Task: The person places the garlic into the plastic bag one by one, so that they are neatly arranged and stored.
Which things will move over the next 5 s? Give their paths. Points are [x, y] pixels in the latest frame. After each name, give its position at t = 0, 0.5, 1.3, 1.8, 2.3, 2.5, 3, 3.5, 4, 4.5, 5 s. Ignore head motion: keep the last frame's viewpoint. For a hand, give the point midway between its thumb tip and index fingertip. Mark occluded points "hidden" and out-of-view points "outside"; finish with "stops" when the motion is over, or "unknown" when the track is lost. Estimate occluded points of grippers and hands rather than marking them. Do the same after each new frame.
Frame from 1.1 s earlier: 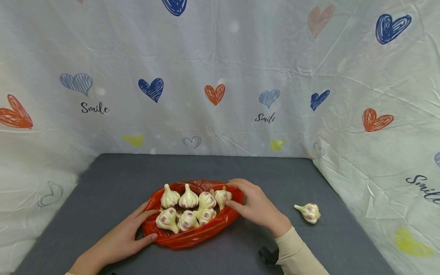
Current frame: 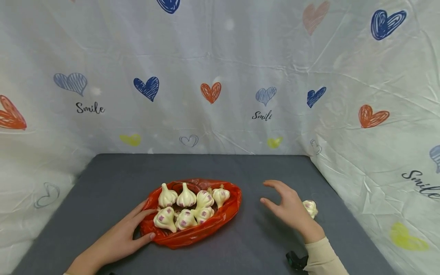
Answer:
white garlic bulb: [309, 209] [309, 209] [309, 209] [309, 209] [308, 208] [308, 208] [308, 210] [307, 211] [307, 211] [303, 208] [295, 201]
right hand: [260, 193] [273, 192] [288, 195] [297, 201] [302, 206] [302, 207] [302, 209] [302, 212] [301, 211] [297, 205] [289, 198]

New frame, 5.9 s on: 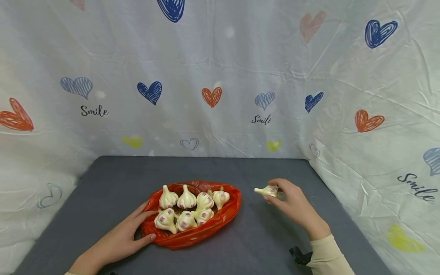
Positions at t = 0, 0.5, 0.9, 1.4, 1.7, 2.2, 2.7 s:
white garlic bulb: [270, 192] [254, 191] [240, 194] [228, 197] [225, 198] [225, 204] [224, 208]
right hand: [265, 192] [248, 192] [234, 194] [222, 198] [218, 200] [219, 202] [219, 206]

